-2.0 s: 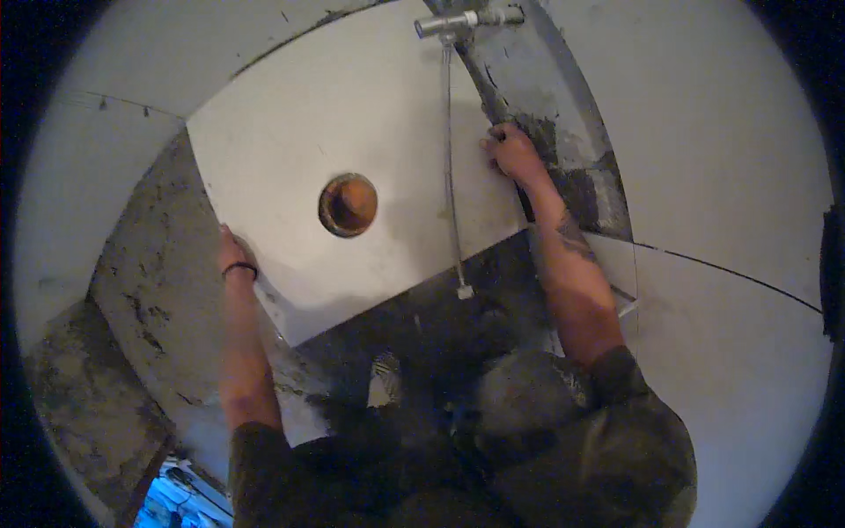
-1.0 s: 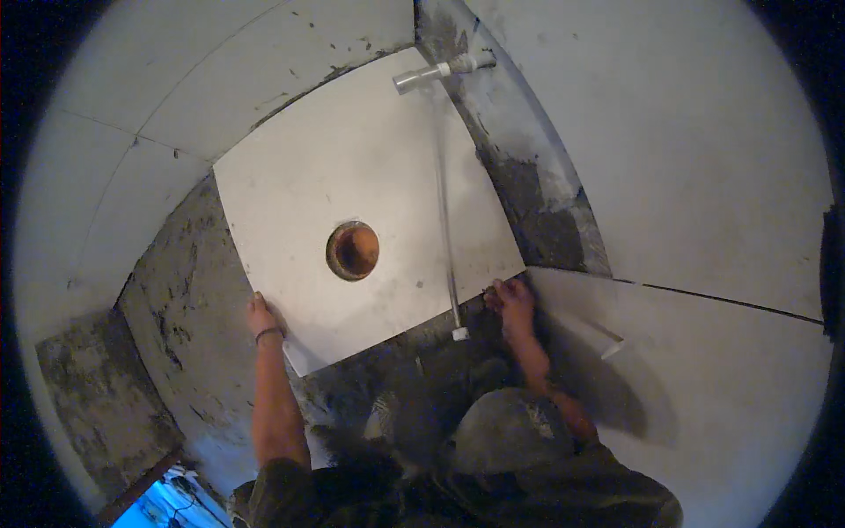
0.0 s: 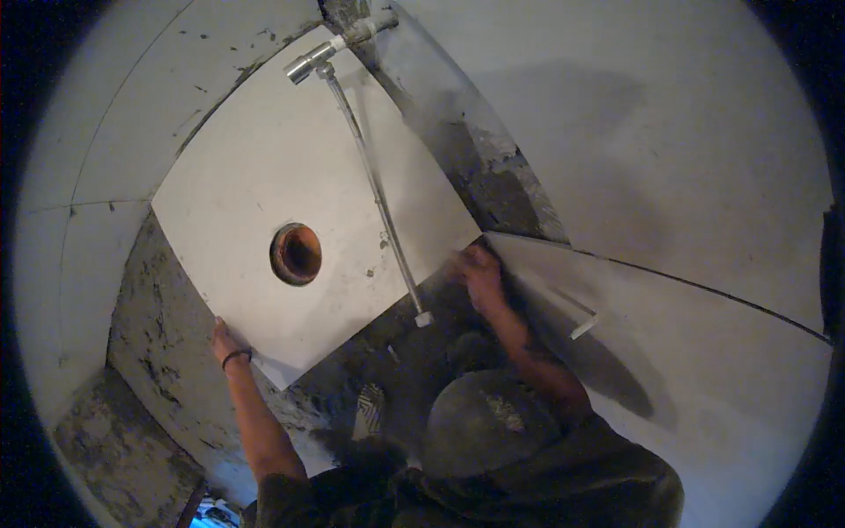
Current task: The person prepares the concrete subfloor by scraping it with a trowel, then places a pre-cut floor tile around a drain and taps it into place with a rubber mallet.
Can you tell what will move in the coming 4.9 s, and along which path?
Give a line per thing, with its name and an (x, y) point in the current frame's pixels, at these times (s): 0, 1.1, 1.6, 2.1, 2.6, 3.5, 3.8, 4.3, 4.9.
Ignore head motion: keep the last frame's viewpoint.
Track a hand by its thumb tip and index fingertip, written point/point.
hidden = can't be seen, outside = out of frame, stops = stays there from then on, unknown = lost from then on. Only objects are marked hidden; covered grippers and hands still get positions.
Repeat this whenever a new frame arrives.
white floor tile with round hole: (306, 209) (315, 206) (318, 205) (297, 203) (286, 204) (297, 202) (283, 205) (277, 208) (269, 216)
left hand: (219, 316)/(226, 315) (218, 312)/(227, 311) (221, 312)/(229, 312) (229, 311)/(232, 313) (284, 354)/(277, 358) (300, 371)/(299, 374) (298, 367)/(296, 369) (306, 368)/(292, 366) (311, 369)/(302, 360)
right hand: (457, 256)/(455, 255) (457, 254)/(462, 257) (459, 256)/(461, 260) (445, 257)/(456, 251) (248, 290)/(239, 288) (233, 327)/(231, 316) (238, 324)/(232, 312) (252, 323)/(239, 313) (241, 331)/(212, 296)

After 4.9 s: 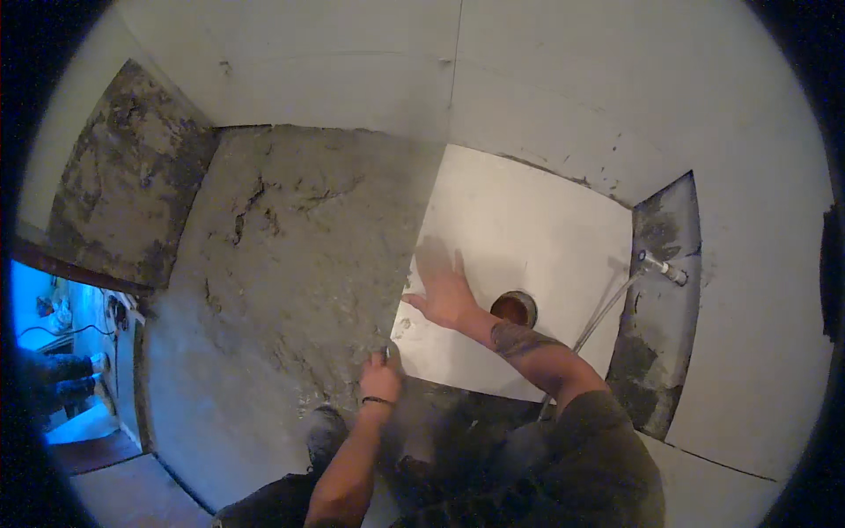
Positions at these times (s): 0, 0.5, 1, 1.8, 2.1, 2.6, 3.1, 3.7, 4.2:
left hand: (392, 372)/(391, 359) (392, 374)/(390, 354) (384, 372)/(385, 350) (384, 370)/(383, 349) (375, 368)/(375, 346) (384, 372)/(371, 361) (372, 354)/(370, 356) (380, 354)/(378, 360) (347, 255)/(342, 242)
right hand: (409, 299)/(423, 254) (406, 340)/(415, 296) (417, 334)/(429, 292) (467, 283)/(494, 245) (435, 309)/(456, 268) (474, 351)/(479, 330) (501, 390)/(499, 376) (555, 402)/(553, 402) (520, 250)/(530, 232)

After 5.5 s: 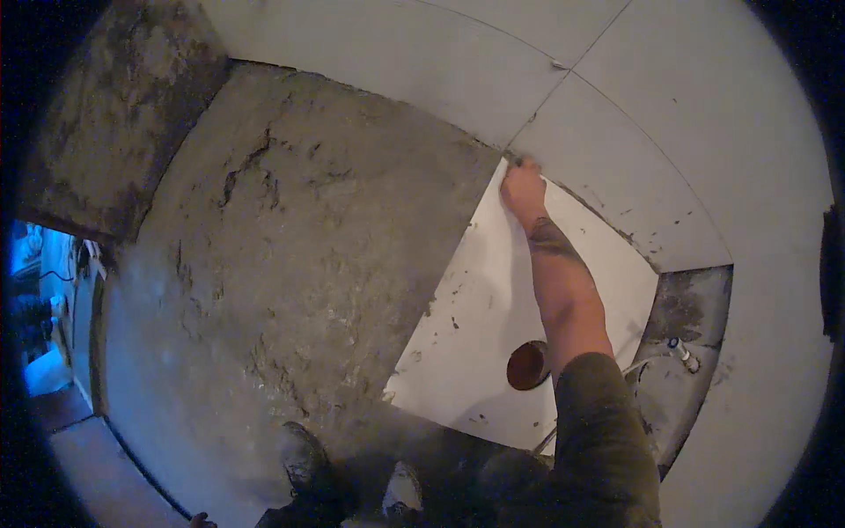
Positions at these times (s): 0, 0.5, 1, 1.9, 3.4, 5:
left hand: (208, 518)/(207, 508) (211, 520)/(212, 509) (219, 502)/(213, 491) outside unknown
right hand: (512, 182)/(514, 169) (513, 171)/(522, 165) (506, 169)/(528, 169) (537, 433)/(547, 420) unknown

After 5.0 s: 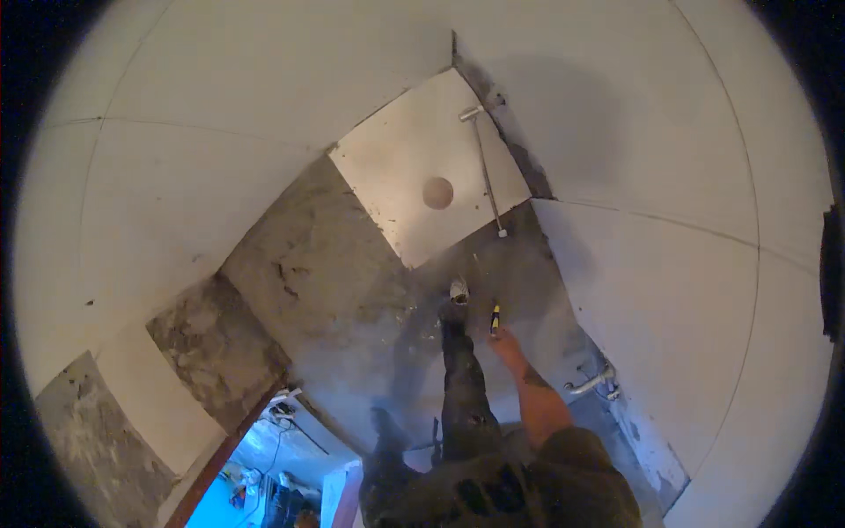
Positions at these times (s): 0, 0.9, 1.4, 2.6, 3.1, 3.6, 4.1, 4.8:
left hand: (315, 510)/(309, 509) (345, 456)/(336, 451) (325, 331)/(309, 319) (321, 330)/(309, 315) (319, 337)/(307, 322) (323, 336)/(309, 321) (326, 324)/(312, 313) (476, 485)/(487, 483)
right hand: (479, 334)/(489, 329) (508, 350)/(518, 331) (384, 283)/(383, 281) (387, 263)/(372, 256) (373, 277)/(355, 271) (378, 275)/(363, 268) (363, 257)/(340, 250) (340, 470)/(334, 456)

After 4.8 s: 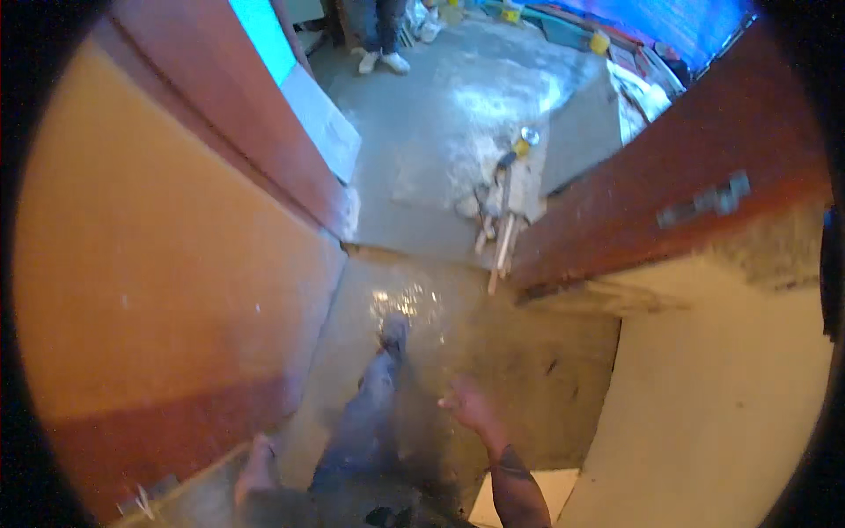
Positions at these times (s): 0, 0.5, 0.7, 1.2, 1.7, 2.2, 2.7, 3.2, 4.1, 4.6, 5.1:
left hand: (285, 425)/(275, 422) (332, 255)/(324, 245) (335, 225)/(328, 218) (364, 268)/(366, 287) (355, 119)/(361, 138) (394, 44)/(405, 52) (299, 49)/(311, 54) (216, 84)/(228, 87) (137, 223)/(141, 226) (152, 225)/(156, 227) (150, 221)/(153, 223)
right hand: (446, 403)/(457, 385) (426, 195)/(439, 182) (454, 147)/(463, 144) (379, 43)/(385, 41) (316, 27)/(316, 27) (244, 31)/(238, 39) (202, 61)/(198, 64) (160, 106)/(159, 109) (139, 223)/(140, 230) (156, 222)/(159, 227) (157, 221)/(161, 224)

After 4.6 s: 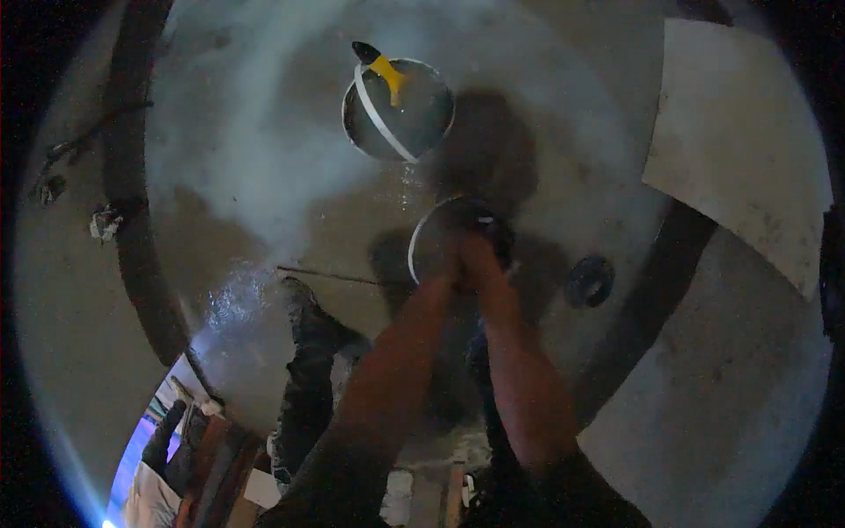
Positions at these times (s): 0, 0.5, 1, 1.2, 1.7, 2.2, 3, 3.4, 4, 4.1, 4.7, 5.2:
left hand: (464, 244)/(462, 236) (471, 258)/(469, 250) (470, 258)/(467, 251) (466, 249)/(463, 242) (490, 256)/(485, 249) (429, 194)/(429, 183) (353, 159)/(339, 114) (188, 387)/(192, 380) (164, 415)/(174, 414) (152, 409)/(160, 410) (134, 406)/(135, 402) (145, 380)/(150, 381)
right hand: (461, 248)/(459, 233) (463, 250)/(461, 240) (463, 271)/(459, 257) (463, 281)/(456, 257) (471, 272)/(470, 256) (424, 185)/(416, 166) (301, 100)/(307, 117) (91, 237)/(94, 215) (99, 297)/(103, 287) (97, 280)/(99, 272) (131, 351)/(131, 344) (132, 378)/(135, 376)

